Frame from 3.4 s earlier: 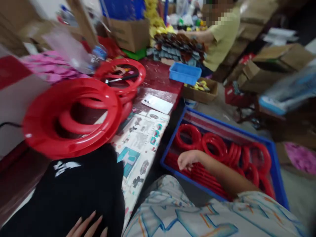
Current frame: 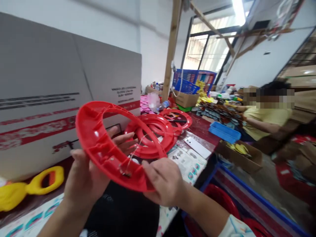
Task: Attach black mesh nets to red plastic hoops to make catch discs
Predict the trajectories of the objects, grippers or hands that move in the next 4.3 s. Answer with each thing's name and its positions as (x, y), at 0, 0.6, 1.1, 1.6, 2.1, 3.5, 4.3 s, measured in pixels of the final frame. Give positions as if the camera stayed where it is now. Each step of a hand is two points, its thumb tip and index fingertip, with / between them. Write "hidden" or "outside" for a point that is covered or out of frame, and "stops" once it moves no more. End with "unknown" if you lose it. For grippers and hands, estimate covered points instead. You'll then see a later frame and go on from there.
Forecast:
red plastic hoop with thin light wire: (121, 146) (45, 122) (58, 133) (22, 148) (48, 154) (50, 162) (50, 159)
left hand: (78, 141)/(118, 130) (11, 128)/(45, 126) (102, 135)/(119, 149) (102, 129)/(113, 141) (110, 136)/(119, 144) (130, 150)/(131, 146) (128, 152)/(129, 135)
right hand: (145, 190)/(143, 160) (102, 158)/(94, 144) (119, 140)/(108, 134) (120, 150)/(109, 133) (123, 142)/(123, 141) (118, 147)/(125, 146) (121, 145)/(122, 142)

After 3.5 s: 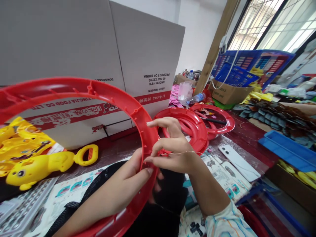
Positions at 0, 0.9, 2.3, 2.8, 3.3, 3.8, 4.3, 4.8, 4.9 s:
red plastic hoop with thin light wire: (74, 165) (74, 163) hidden hidden (100, 174) (79, 169) (89, 161) (96, 166) (97, 165)
left hand: (158, 164)/(159, 155) (156, 166)/(158, 140) unknown

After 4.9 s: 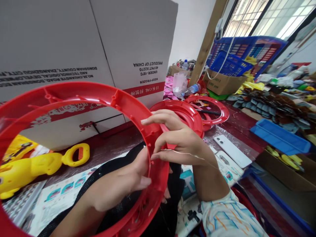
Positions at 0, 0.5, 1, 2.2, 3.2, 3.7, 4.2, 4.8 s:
red plastic hoop with thin light wire: (80, 168) (77, 170) (73, 173) (74, 179) (84, 183) (81, 184) (83, 182) (91, 183)
left hand: (155, 180)/(163, 149) (160, 168)/(163, 148) (157, 169)/(163, 154) (159, 169)/(166, 156) (163, 161)/(164, 147) (161, 176)/(165, 163) (164, 163)/(167, 151) (167, 171)/(171, 156)
right hand: (150, 159)/(155, 154) (151, 159)/(156, 155) (146, 153)/(149, 150) (144, 155)/(146, 147) (144, 154)/(145, 147) (144, 154)/(146, 150) (141, 152)/(145, 150) (157, 162)/(156, 166)

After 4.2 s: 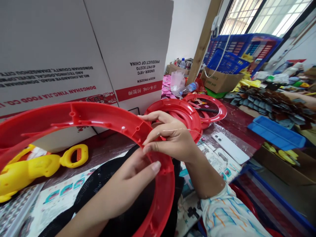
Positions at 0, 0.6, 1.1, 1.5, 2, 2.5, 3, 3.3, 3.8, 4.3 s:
red plastic hoop with thin light wire: (81, 181) (90, 182) (88, 186) (94, 184) (97, 182) (100, 181) (98, 180) (92, 182) (78, 182) (85, 180)
left hand: (163, 161)/(166, 149) (166, 168)/(170, 153) (162, 179)/(170, 172) (165, 178)/(173, 173) (163, 184)/(166, 178) (169, 185)/(165, 182) (173, 188)/(171, 179) (171, 189)/(171, 182) (163, 178)/(170, 171) (162, 180)/(167, 169)
right hand: (140, 150)/(144, 148) (156, 160)/(154, 164) (158, 159)/(158, 166) (164, 171)/(166, 175) (162, 171)/(167, 181) (163, 172)/(164, 182) (159, 180)/(165, 186) (159, 181)/(163, 183) (160, 167)/(162, 180) (154, 169)/(156, 174)

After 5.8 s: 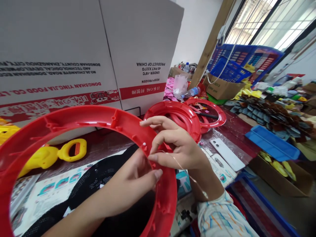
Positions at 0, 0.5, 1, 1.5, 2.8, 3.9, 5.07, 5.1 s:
red plastic hoop with thin light wire: (86, 181) (85, 188) (93, 186) (97, 185) (91, 184) (94, 190) (90, 189) (91, 189)
left hand: (168, 167)/(164, 154) (167, 178)/(170, 162) (172, 181)/(173, 163) (166, 166)/(163, 166) (173, 181)/(174, 170) (168, 184)/(171, 182) (171, 183)/(174, 177) (171, 183)/(174, 177)
right hand: (147, 157)/(151, 156) (147, 155)/(148, 151) (148, 156)/(150, 153) (150, 156)/(153, 155) (145, 146)/(149, 149) (148, 163)/(151, 160) (156, 153)/(158, 157) (156, 153)/(158, 157)

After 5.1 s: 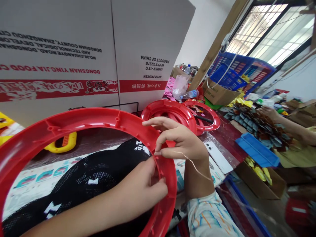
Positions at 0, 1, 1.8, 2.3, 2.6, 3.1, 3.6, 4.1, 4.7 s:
red plastic hoop with thin light wire: (82, 184) (81, 181) (78, 186) (82, 186) (82, 183) (26, 174) outside outside (39, 162)
left hand: (166, 182)/(170, 176) (159, 177)/(166, 160) (165, 176)/(168, 164) (163, 174)/(162, 165) (160, 173)/(161, 164) (135, 127)/(138, 124) (114, 126)/(115, 125) (119, 123)/(116, 121) (142, 108)/(140, 106)
right hand: (156, 151)/(157, 155) (148, 149)/(150, 150) (145, 143)/(149, 146) (152, 159)/(151, 155) (149, 157)/(151, 155) (135, 155)/(147, 124) (116, 169)/(128, 134) (127, 163)/(131, 134) (148, 148)/(151, 126)

